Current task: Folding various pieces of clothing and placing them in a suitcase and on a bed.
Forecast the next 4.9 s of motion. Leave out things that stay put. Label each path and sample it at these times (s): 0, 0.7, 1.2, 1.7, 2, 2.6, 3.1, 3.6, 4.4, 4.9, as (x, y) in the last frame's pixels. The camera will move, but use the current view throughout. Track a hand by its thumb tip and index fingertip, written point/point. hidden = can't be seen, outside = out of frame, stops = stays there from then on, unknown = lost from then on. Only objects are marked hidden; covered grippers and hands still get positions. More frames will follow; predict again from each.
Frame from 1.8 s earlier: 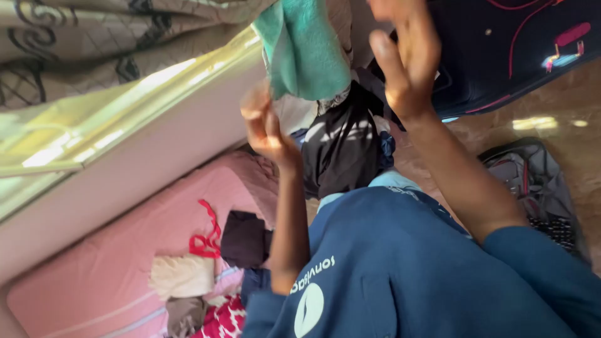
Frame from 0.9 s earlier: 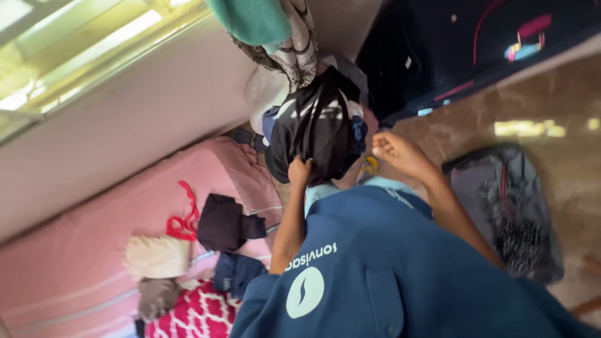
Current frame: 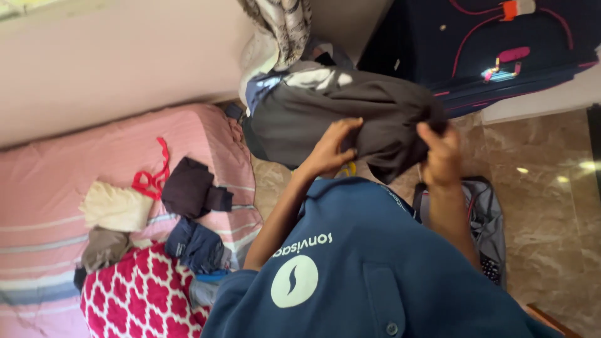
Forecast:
dark brown-black garment: (352, 120) (395, 139) (371, 124) (349, 108) (350, 107) (370, 132) (356, 143) (352, 124) (349, 118) (361, 104)
white shorts: hidden hidden hidden hidden (359, 131) (359, 131) (359, 131) (338, 146) (362, 134) (315, 45)
left hand: (355, 153)/(362, 121) (362, 158)/(373, 124) (374, 147)/(374, 112) (347, 97)/(353, 85) (338, 94)/(343, 84) (362, 122)/(370, 114) (350, 160)/(352, 161) (346, 135)/(343, 138) (357, 131)/(353, 137) (370, 116)/(359, 121)
right hand: (422, 127)/(424, 107) (434, 122)/(423, 122) (398, 115)/(387, 108) (349, 132)/(373, 90) (373, 124)/(379, 103) (367, 156)/(377, 133) (368, 152)/(368, 148) (337, 163)/(338, 163) (364, 141)/(360, 140) (341, 56)/(333, 51)

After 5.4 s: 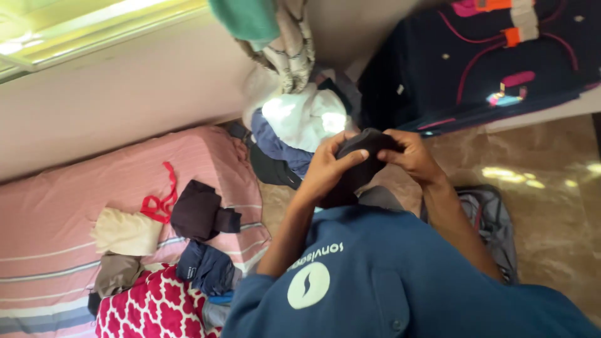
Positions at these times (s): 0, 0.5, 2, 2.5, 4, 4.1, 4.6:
dark brown-black garment: (362, 160) (498, 112) (500, 36) (451, 44) (455, 69) (457, 74) (505, 50)
left hand: (366, 155)/(364, 145) (430, 125)/(426, 120) (442, 120)/(436, 110) (436, 80)/(431, 87) (425, 108)/(433, 113) (408, 97)/(419, 99) (434, 128)/(432, 107)
right hand: (382, 156)/(374, 145) (568, 91)/(584, 72) outside (505, 64)/(495, 68) (482, 88)/(479, 84) (497, 82)/(495, 80) outside

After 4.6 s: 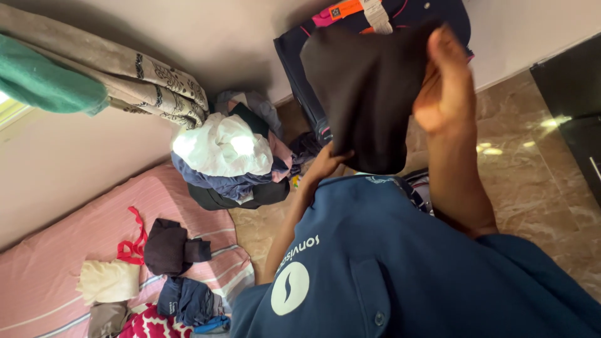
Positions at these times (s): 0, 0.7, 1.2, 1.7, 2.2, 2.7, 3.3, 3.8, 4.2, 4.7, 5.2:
dark brown-black garment: (368, 94) (363, 81) (380, 94) (365, 97) (384, 114) (369, 162) (352, 277) (348, 332) (345, 323) (386, 337) (350, 217)
left hand: (349, 156)/(346, 136) (345, 125)/(335, 105) (344, 148)/(337, 136) (342, 140)/(340, 128) (385, 164)/(373, 138) (288, 201)/(286, 198) (257, 314)/(252, 313) outside/(251, 336) outside outside (311, 227)/(314, 223)
right hand: (438, 38)/(429, 33) (358, 115)/(353, 98) (435, 79)/(435, 78) (380, 110)/(390, 95) (390, 132)/(382, 119) (431, 150)/(426, 142) (430, 257)/(425, 254) (432, 297)/(429, 289) (424, 266)/(422, 263) outside/(472, 323) (388, 206)/(392, 200)

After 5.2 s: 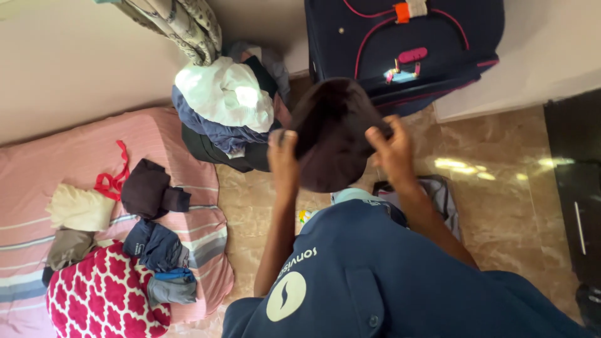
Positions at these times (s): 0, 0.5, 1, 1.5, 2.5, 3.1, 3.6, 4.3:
dark brown-black garment: (331, 133) (340, 104) (345, 109) (372, 92) (346, 28) (346, 26) outside outside
left hand: (291, 132)/(295, 134) (313, 129)/(313, 114) (324, 133)/(318, 123) (332, 118)/(337, 108) (324, 98)/(315, 90) (321, 96)/(320, 102) outside outside
right hand: (369, 129)/(374, 128) (363, 124)/(361, 111) (360, 126)/(365, 100) (390, 116)/(396, 90) (382, 96)/(391, 90) (375, 93)/(379, 99) outside outside

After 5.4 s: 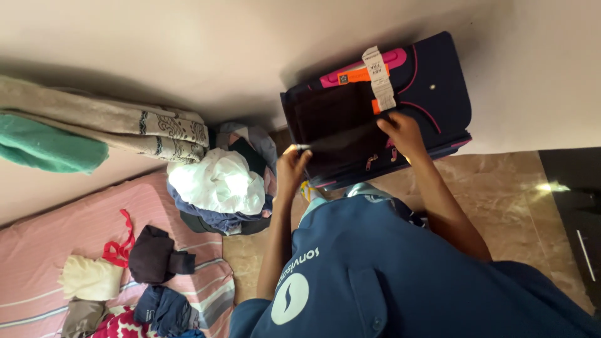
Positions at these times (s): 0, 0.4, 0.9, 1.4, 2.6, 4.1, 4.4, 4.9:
dark brown-black garment: (338, 130) (329, 108) (307, 112) (362, 60) (430, 121) stops
white shorts: (218, 182) (218, 182) (218, 182) (218, 182) (218, 182) (194, 259) (224, 251) (237, 251)
left hand: (309, 152)/(296, 161) (302, 114)/(283, 110) (290, 135)/(276, 137) (322, 56)/(317, 43) (289, 193)/(274, 188) (198, 254)/(194, 246) (202, 230)/(199, 220) (167, 252)/(169, 248)
right hand: (378, 122)/(385, 125) (359, 95)/(370, 86) (328, 117)/(330, 110) (376, 86)/(385, 77) (333, 190)/(332, 192) (238, 235)/(233, 224) (267, 240)/(273, 230) (300, 197)/(309, 188)

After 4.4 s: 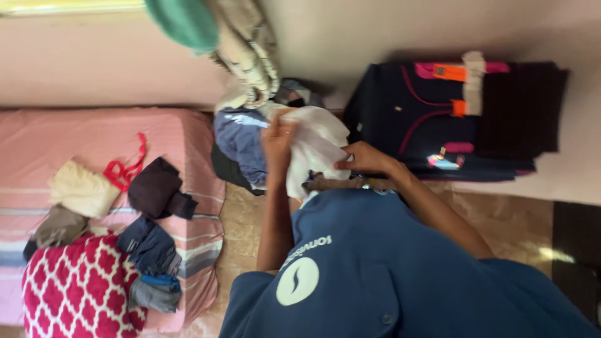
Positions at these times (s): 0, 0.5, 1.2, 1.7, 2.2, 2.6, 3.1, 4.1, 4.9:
white shorts: (315, 148) (330, 146) (350, 173) (356, 174) (339, 132) (335, 149) (350, 156) (417, 95) (414, 98)
left hand: (294, 123)/(292, 114) (261, 126)/(263, 124) (334, 199)/(336, 189) (341, 175)/(335, 172) (327, 124)/(335, 123) (328, 153)/(337, 130) (316, 126)/(341, 131) (380, 117)/(385, 106) (390, 82)/(383, 81)
right hand: (337, 166)/(341, 161) (396, 129)/(404, 125) (408, 172)/(413, 161) (392, 161)/(394, 148) (342, 165)/(347, 141) (374, 150)/(371, 144) (378, 143)/(375, 136) (447, 137)/(447, 120) (451, 94)/(464, 88)

